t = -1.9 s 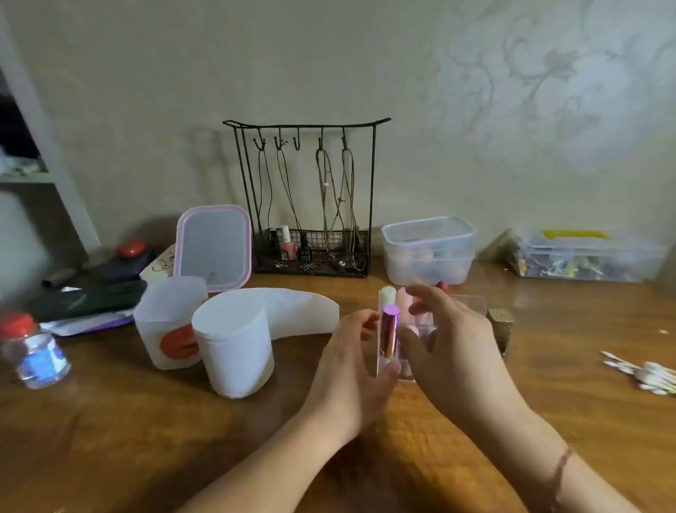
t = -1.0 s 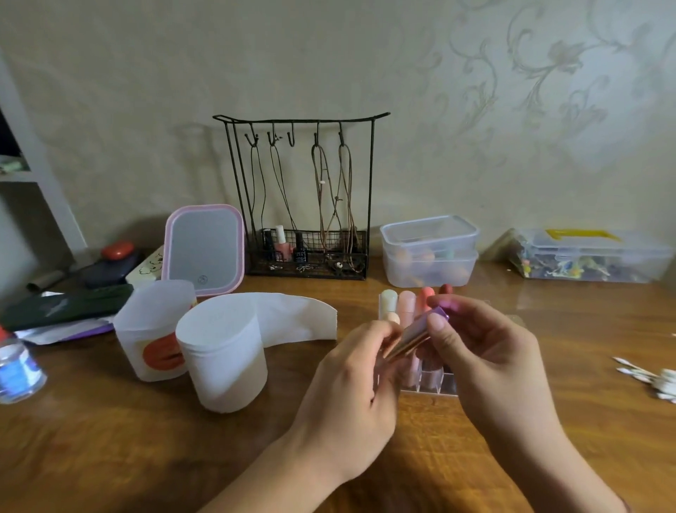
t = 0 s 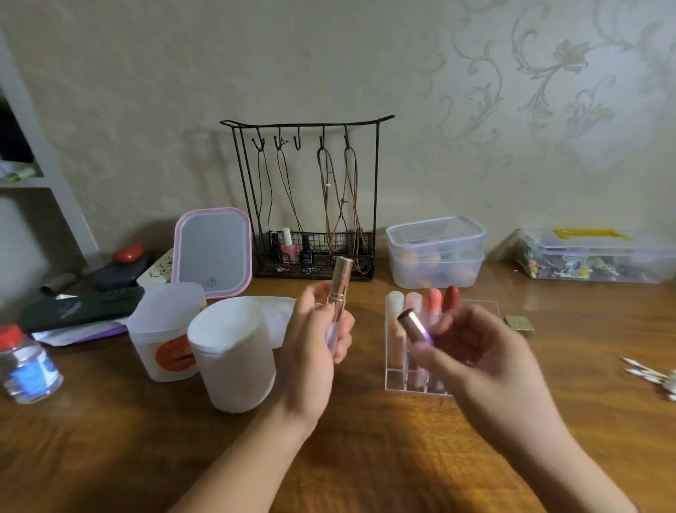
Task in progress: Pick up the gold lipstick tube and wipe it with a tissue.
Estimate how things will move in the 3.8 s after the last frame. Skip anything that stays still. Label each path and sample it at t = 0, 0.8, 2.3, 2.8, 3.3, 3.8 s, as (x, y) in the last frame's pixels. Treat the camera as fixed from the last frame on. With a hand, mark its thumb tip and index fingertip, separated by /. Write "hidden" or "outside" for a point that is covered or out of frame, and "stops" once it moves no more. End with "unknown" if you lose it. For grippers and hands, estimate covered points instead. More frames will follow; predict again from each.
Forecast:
gold lipstick tube: (337, 301) (362, 292) (291, 255) (354, 217) (492, 305) (460, 320)
purple and gold lipstick cap: (415, 329) (373, 411) (373, 411) (373, 411) (378, 414) (352, 389)
white tissue sheet: (278, 318) (278, 318) (285, 345) (347, 340) (477, 448) (462, 463)
white tissue roll: (232, 354) (232, 354) (228, 377) (245, 353) (238, 344) (238, 344)
left hand: (333, 304)/(350, 294) (369, 309)/(348, 273) (262, 335)/(239, 281) (272, 310)/(251, 280) (384, 413)/(391, 381) (379, 401)/(375, 375)
right hand: (410, 352)/(426, 336) (380, 345)/(380, 324) (284, 268)/(308, 271) (345, 235)/(362, 244) (493, 316)/(480, 347) (462, 343)/(451, 353)

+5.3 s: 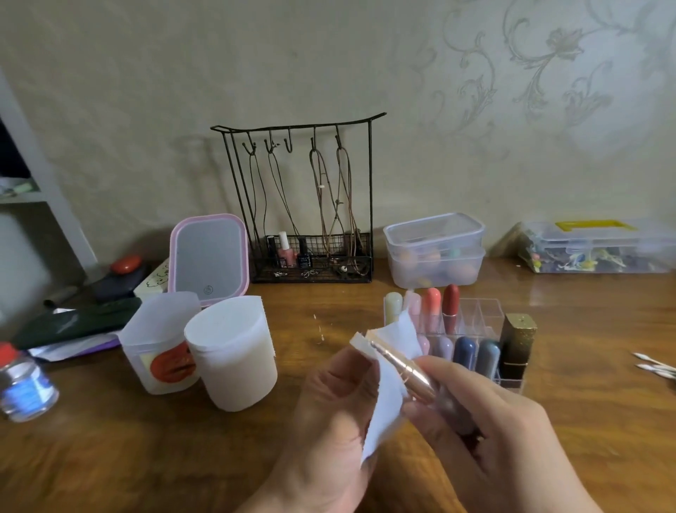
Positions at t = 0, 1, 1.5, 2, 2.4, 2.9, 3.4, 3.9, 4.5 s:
gold lipstick tube: (416, 381) (380, 363) (486, 317) (582, 276) (568, 285) (461, 309) (394, 356) (397, 386) (379, 394)
white tissue sheet: (387, 381) (374, 368) (407, 370) (434, 373) (432, 374) (386, 339) (373, 354) (398, 355) (390, 365)
left hand: (405, 360)/(413, 346) (420, 414)/(409, 349) unknown
right hand: (393, 418)/(395, 367) (403, 427)/(381, 409) unknown

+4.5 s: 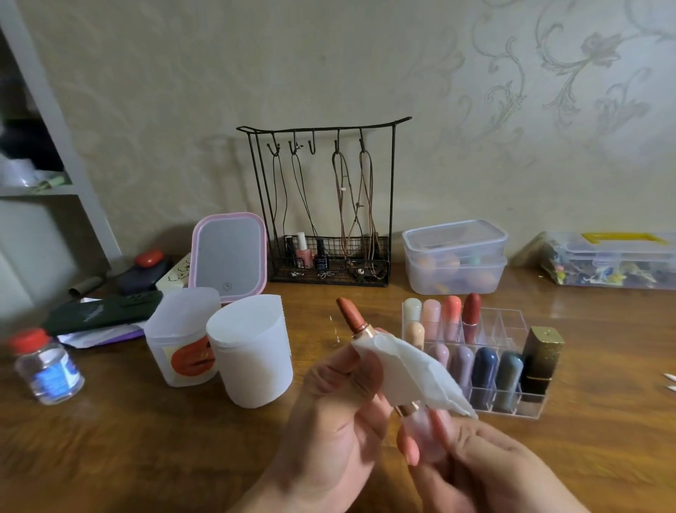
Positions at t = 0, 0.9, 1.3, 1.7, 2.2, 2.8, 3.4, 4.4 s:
gold lipstick tube: (404, 402) (399, 397) (405, 403) (397, 397) (398, 385) (402, 392) (412, 387) (409, 350)
white tissue sheet: (414, 373) (407, 370) (411, 372) (400, 364) (395, 353) (405, 359) (421, 347) (421, 367)
left hand: (388, 344)/(416, 336) (395, 362)/(414, 348) (391, 351)/(413, 342) (385, 353)/(407, 340) (387, 353)/(396, 332) (383, 350)/(404, 337) (391, 347)/(404, 325) (403, 364)/(422, 348)
right hand: outside/(405, 497) (421, 423)/(398, 469) (405, 434)/(385, 457) (409, 427)/(383, 472) (427, 395)/(388, 425) (424, 472)/(401, 452) (416, 390)/(391, 429) (430, 382)/(412, 426)

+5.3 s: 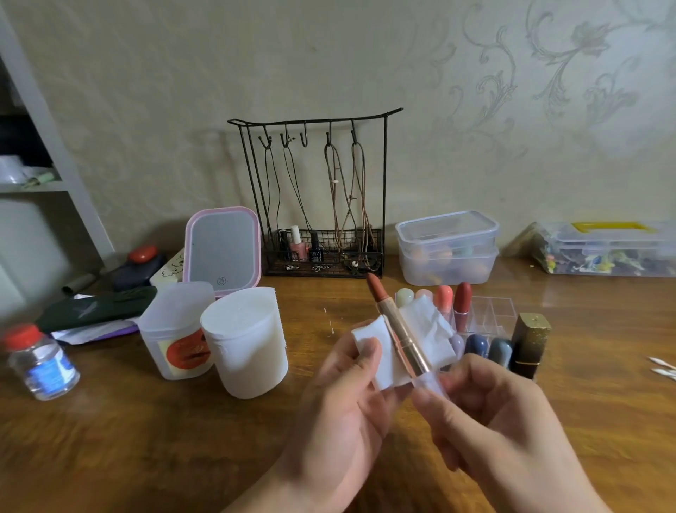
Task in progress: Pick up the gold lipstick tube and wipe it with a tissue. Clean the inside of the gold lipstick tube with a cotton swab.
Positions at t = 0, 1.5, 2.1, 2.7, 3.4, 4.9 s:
gold lipstick tube: (405, 341) (589, 398) (444, 363) (441, 367) (450, 374) (455, 392)
white tissue sheet: (407, 342) (589, 487) (448, 440) (444, 441) (447, 447) (456, 456)
cotton swab: hidden outside outside (479, 371) (457, 392) (477, 374)
left hand: (385, 339)/(412, 314) (636, 453)/(594, 434) (460, 403)/(481, 399) (464, 414)/(472, 399) (465, 424)/(475, 406) (487, 434)/(456, 403)
right hand: (405, 403)/(423, 407) outside outside (507, 389)/(499, 392) (480, 404)/(475, 405) (484, 402)/(485, 408)

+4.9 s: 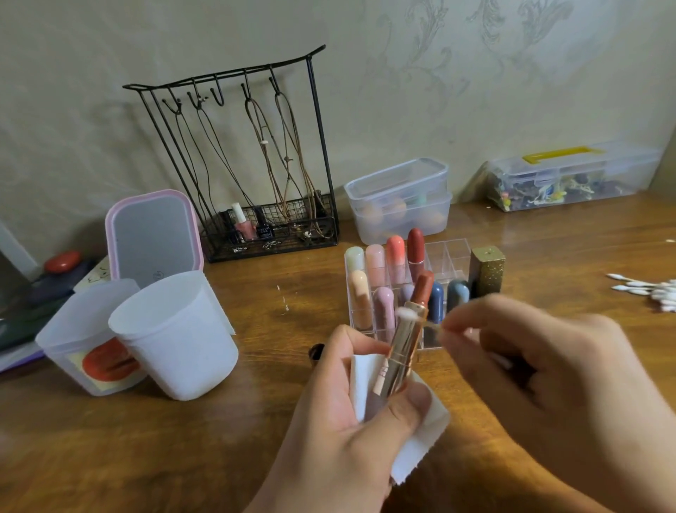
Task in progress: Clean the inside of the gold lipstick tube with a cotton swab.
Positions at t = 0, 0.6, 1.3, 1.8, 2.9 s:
white tissue sheet: (407, 421) (409, 420) (381, 408) (378, 393) (387, 409)
cotton swab: (425, 322) (424, 324) (429, 326) (414, 356) (432, 341)
left hand: (439, 388)/(405, 358) (438, 391)/(399, 352) (440, 394)/(401, 355) (429, 398)/(403, 352) (432, 395)/(385, 353)
right hand: (435, 352)/(438, 358) (451, 329)/(455, 381) (435, 371)/(445, 385) (432, 380)/(450, 395) (441, 368)/(468, 379)

